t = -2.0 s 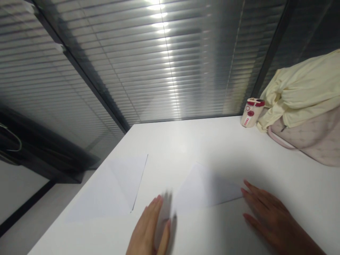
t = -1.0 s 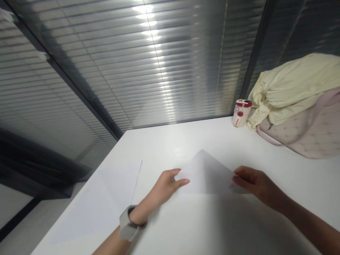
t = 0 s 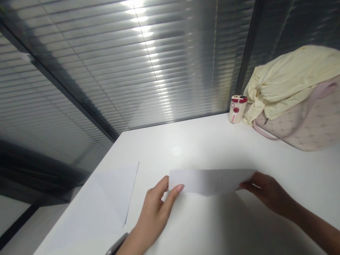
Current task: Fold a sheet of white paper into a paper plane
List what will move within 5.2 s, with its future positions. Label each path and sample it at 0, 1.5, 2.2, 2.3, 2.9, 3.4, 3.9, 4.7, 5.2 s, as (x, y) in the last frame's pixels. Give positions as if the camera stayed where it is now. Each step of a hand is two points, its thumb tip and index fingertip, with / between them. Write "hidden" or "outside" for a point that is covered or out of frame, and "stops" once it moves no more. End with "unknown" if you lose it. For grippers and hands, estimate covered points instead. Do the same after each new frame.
folded white paper sheet: (209, 181) (208, 180) (210, 185) (210, 185) (211, 186) (213, 197) (210, 200) (207, 192) (206, 188)
left hand: (181, 184)/(177, 193) (188, 182)/(193, 176) (186, 186)/(193, 177) (189, 190)/(200, 181) (198, 201)/(201, 180) (200, 208)/(203, 192) (198, 203)/(203, 192) (181, 171)/(181, 178) (180, 170)/(178, 182)
right hand: (240, 182)/(237, 184) (224, 168)/(221, 168) (223, 171)/(219, 173) (223, 171)/(218, 172) (225, 171)/(215, 167) (227, 178)/(218, 172) (197, 179)/(192, 178) (190, 172)/(187, 174) (189, 171)/(183, 170)

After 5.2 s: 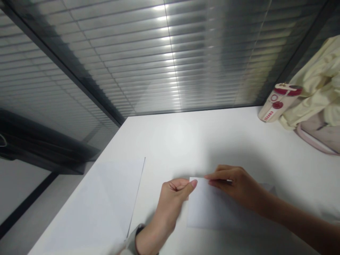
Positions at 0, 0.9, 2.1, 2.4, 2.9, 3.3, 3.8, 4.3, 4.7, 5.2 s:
folded white paper sheet: (231, 209) (228, 206) (226, 198) (227, 197) (227, 195) (223, 197) (224, 198) stops
left hand: (198, 182)/(195, 196) (193, 178)/(191, 188) unknown
right hand: (210, 183)/(201, 181) (216, 181)/(208, 180) (258, 180)/(253, 180) (260, 179)/(253, 179) (260, 177)/(253, 177) (252, 178)/(247, 180) (251, 181)/(244, 185) (252, 180)/(245, 185) (251, 179)/(244, 184) (251, 179)/(244, 181)

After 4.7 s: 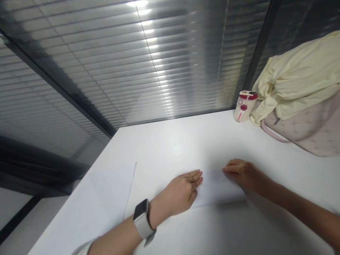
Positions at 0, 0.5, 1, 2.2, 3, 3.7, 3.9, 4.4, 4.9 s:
folded white paper sheet: (208, 188) (208, 190) (207, 189) (206, 189) (206, 190) (207, 191) (207, 190) (210, 187) (201, 202)
left hand: (195, 190)/(207, 181) (203, 190)/(208, 182) (204, 192)/(207, 181) (203, 202)/(207, 180) (201, 193)/(209, 180) (200, 195)/(208, 180) (202, 197)/(208, 179) (201, 198)/(206, 179) (209, 176)/(205, 166)
right hand: (227, 170)/(223, 176) (228, 170)/(223, 174) (214, 181)/(215, 185) (208, 197)/(208, 181) (213, 219)/(206, 198) (213, 229)/(209, 207) (215, 230)/(208, 210) (226, 173)/(229, 167) (217, 173)/(216, 169)

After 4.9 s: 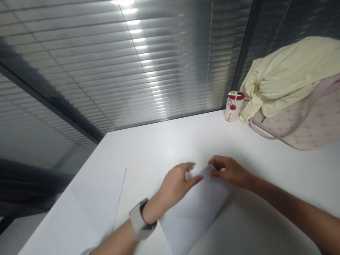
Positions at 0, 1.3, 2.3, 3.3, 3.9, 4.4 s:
folded white paper sheet: (195, 207) (210, 206) (212, 208) (209, 201) (206, 195) (202, 193)
left hand: (202, 178)/(199, 168) (195, 163)/(198, 169) (196, 163)/(197, 171) (192, 159)/(190, 166) (189, 157)/(187, 161) (185, 156)/(183, 162)
right hand: (210, 175)/(209, 171) (209, 163)/(212, 163) (208, 163)/(211, 162) (210, 155)/(211, 157) (207, 159)/(209, 161) (207, 165)/(209, 167)

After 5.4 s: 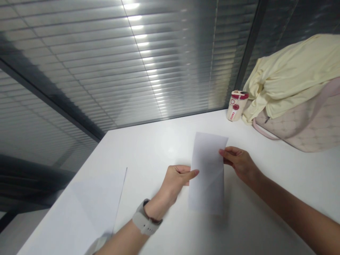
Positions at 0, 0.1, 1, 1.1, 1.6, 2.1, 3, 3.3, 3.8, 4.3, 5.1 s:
folded white paper sheet: (208, 172) (208, 172) (200, 173) (201, 172) (202, 173) (208, 164) (204, 159) (206, 159) (203, 156) (201, 154) (199, 152)
left hand: (202, 170)/(199, 178) (202, 170)/(198, 179) (191, 172)/(182, 187) (191, 172)/(184, 186) (194, 173)/(191, 184) (194, 177)/(195, 183) (190, 173)/(191, 181) (191, 172)/(192, 180) (188, 170)/(190, 177) stops
right hand: (218, 151)/(220, 153) (219, 151)/(220, 153) (211, 161)/(211, 163) (211, 163)/(212, 165) (208, 168)/(206, 169) (214, 159)/(213, 162) (214, 159)/(210, 163) (213, 160)/(212, 165) (212, 162)/(210, 166) (210, 166)/(208, 171) (207, 172)/(208, 176)

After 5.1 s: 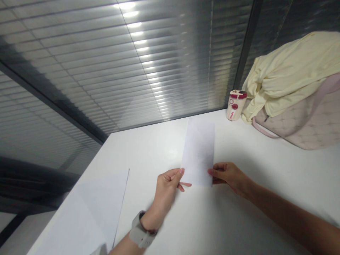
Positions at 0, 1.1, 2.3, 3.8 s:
folded white paper sheet: (199, 152) (194, 148) (201, 185) (202, 193)
left hand: (186, 169)/(190, 175) (183, 166)/(186, 172) (198, 238)/(199, 207) (179, 217)/(167, 189)
right hand: (207, 171)/(208, 175) (204, 180)/(207, 186) (235, 215)/(218, 199) (222, 175)/(220, 172)

